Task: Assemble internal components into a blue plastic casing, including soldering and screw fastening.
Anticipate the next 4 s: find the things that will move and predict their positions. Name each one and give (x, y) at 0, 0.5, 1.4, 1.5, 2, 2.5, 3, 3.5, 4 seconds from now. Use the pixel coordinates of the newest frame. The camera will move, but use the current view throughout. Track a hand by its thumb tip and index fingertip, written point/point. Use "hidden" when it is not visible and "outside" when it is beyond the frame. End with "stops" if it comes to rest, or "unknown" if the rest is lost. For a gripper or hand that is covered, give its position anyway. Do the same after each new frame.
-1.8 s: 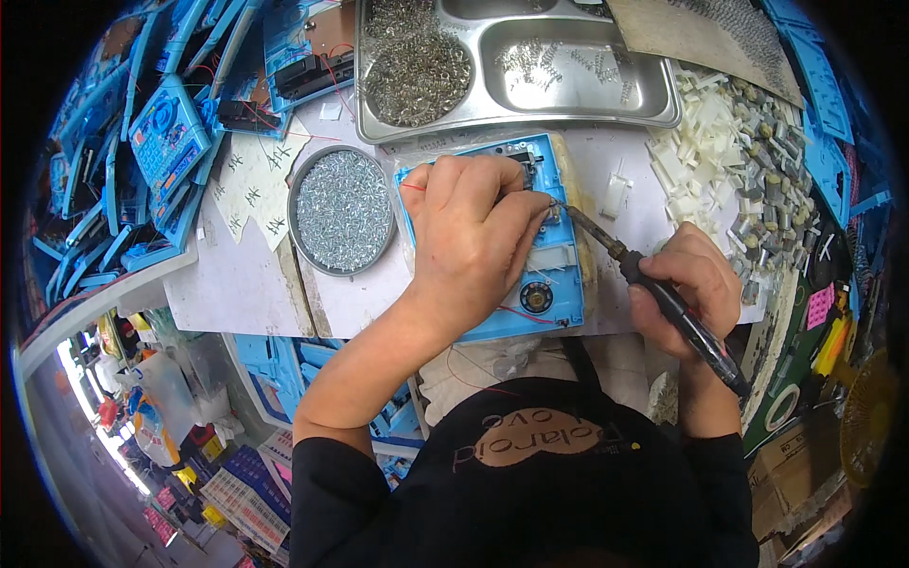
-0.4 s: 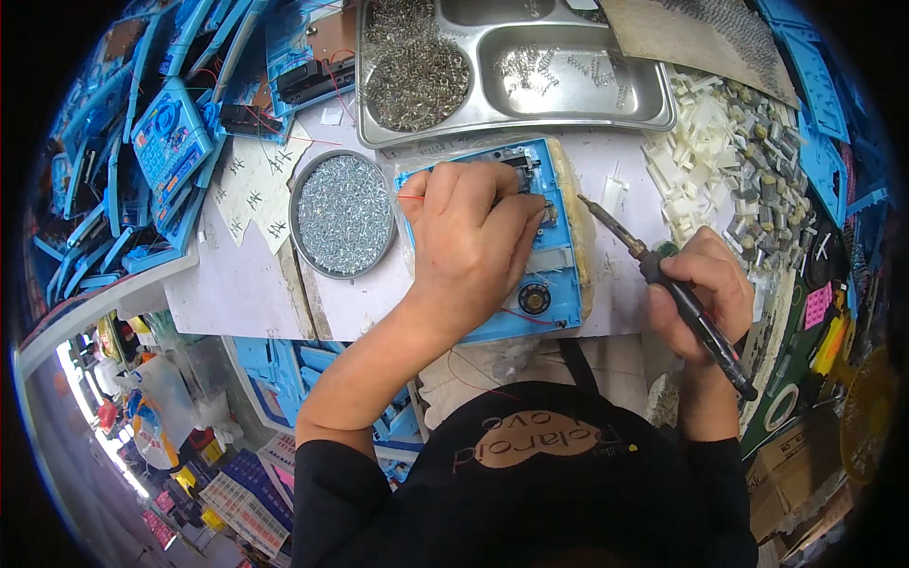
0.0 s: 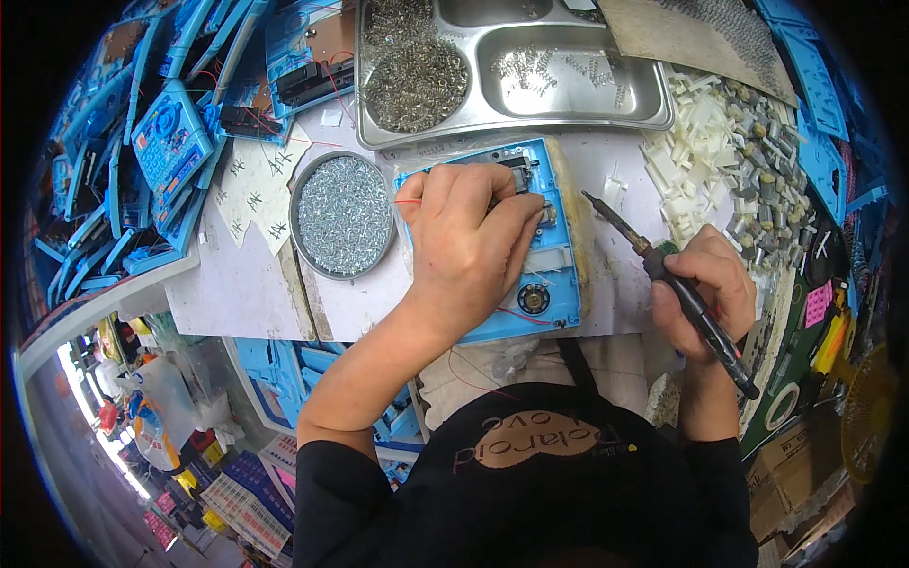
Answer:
black soldering iron: (673, 284) (676, 285) (688, 259) (689, 254) (543, 181) (536, 188) (628, 285) (594, 285) (593, 281)
thin red wire: hidden hidden hidden hidden (505, 213) (499, 209) (477, 224) (483, 215) (481, 215)
left hand: (527, 219)/(535, 206) (541, 218)/(548, 204) (502, 242)/(506, 210) (503, 245)/(510, 216) (498, 222)/(491, 208) (486, 224)/(479, 214) (482, 224)/(469, 222) stops
right hand: (650, 279)/(674, 256) (652, 280)/(677, 259) (665, 261)/(685, 222) (663, 256)/(682, 214) (510, 226)/(512, 144) (513, 215)/(502, 152) (598, 295)/(628, 255) (570, 292)/(586, 265) (570, 284)/(572, 265)

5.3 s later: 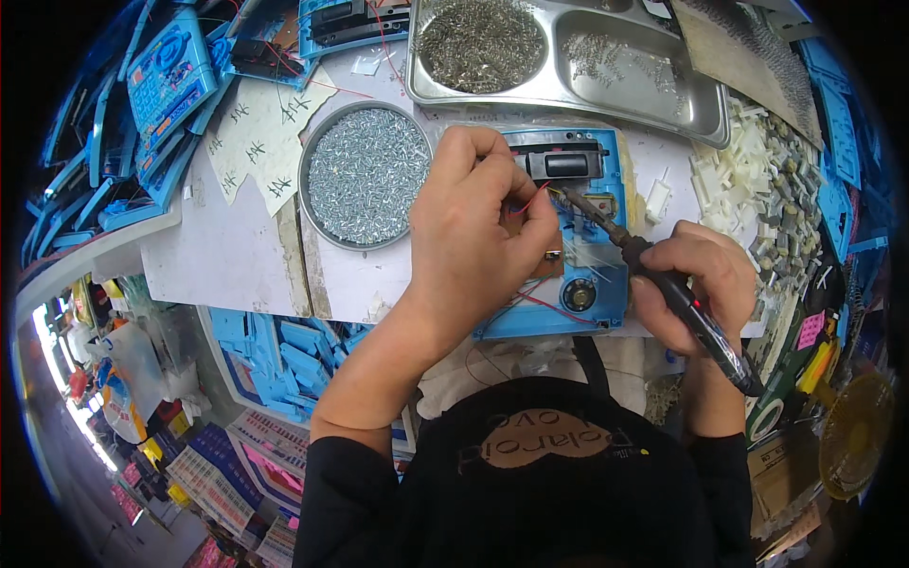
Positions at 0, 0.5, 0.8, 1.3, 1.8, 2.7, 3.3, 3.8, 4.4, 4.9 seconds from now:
black soldering iron: (656, 277) (653, 274) (658, 272) (676, 289) (691, 288) (639, 215) (702, 340) (682, 338) (693, 336) (693, 337)
left hand: (536, 193)/(525, 194) (536, 193)/(525, 194) (537, 192)/(524, 195) (537, 190)/(524, 193) (536, 195)/(523, 194) (569, 246)/(563, 236) (558, 278)/(571, 268) stops
right hand: (635, 274)/(653, 253) (631, 273)/(646, 251) (631, 270)/(650, 246) (648, 290)/(673, 266) (664, 290)/(694, 265) (604, 241)/(625, 171) (689, 348)/(695, 317) (666, 341)/(670, 321) (679, 341)/(683, 312) (680, 342)/(685, 316)

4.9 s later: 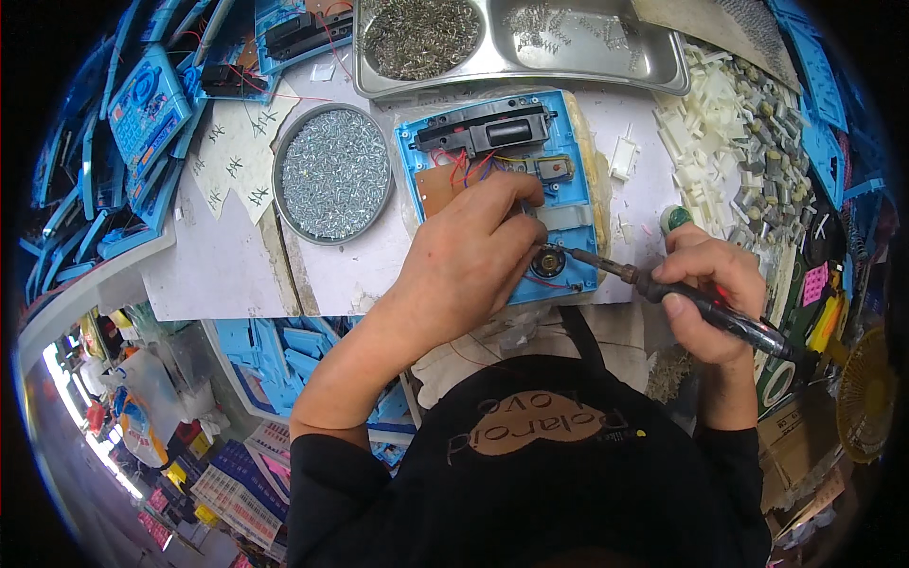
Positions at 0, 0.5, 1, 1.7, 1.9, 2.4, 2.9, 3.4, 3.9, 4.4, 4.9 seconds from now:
black soldering iron: (676, 294) (672, 293) (686, 294) (672, 295) (670, 295) (720, 296) (867, 354) hidden hidden hidden hidden
left hand: (524, 247)/(534, 235) (525, 247)/(534, 236) (525, 250)/(534, 237) (524, 255)/(540, 242) (524, 256)/(542, 241) (522, 257)/(538, 244) (511, 251)/(524, 237) (500, 259)/(511, 229) (506, 260)/(522, 230) (533, 223)/(543, 180) (528, 226)/(543, 178)
right hand: (662, 300)/(664, 272) (658, 296)/(657, 269) (675, 304)/(677, 271) (655, 301)/(654, 273) (654, 298)/(652, 273) (722, 306)/(726, 270) (878, 361)/(874, 361) (832, 303)/(825, 267) (565, 166)/(597, 163) (575, 171)/(598, 166) (566, 171)/(590, 170)

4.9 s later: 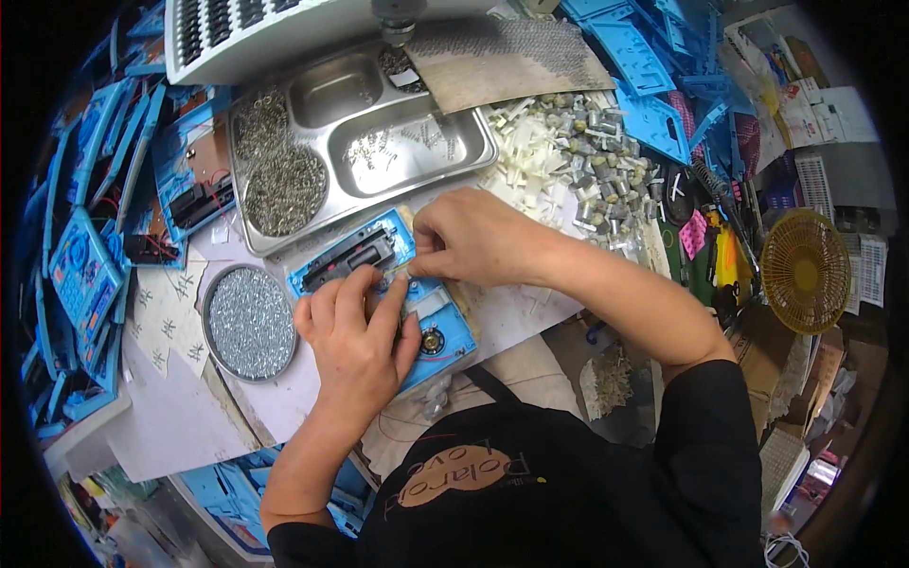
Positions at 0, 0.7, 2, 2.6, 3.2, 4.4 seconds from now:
blue plastic back cover: hidden hidden (389, 303) (376, 313) (372, 315) (382, 312)
left hand: (406, 320)/(402, 280) (386, 294)/(373, 277) (388, 343)/(304, 291) (375, 369)/(317, 330) (265, 350)/(259, 348) (346, 354)/(339, 348)
right hand: (419, 266)/(439, 256) (668, 67)/(667, 47) (468, 312)/(456, 245) (454, 336)/(418, 278) (391, 290)/(369, 269) (439, 298)/(430, 236)

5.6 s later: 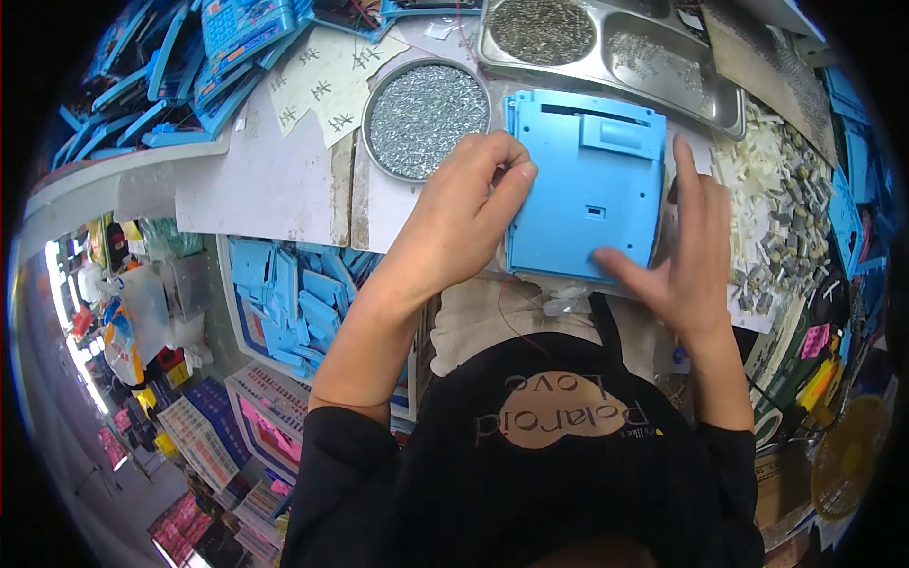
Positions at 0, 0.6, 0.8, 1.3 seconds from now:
blue plastic back cover: (584, 187) (586, 173) (584, 181) (583, 148)
left hand: (529, 170)/(521, 173) (519, 194)/(519, 181) (523, 195)/(526, 188) (485, 180)/(492, 182)
right hand: (607, 245)/(655, 146) (578, 273)/(587, 197) (580, 276)/(580, 205) (690, 216)/(692, 178)

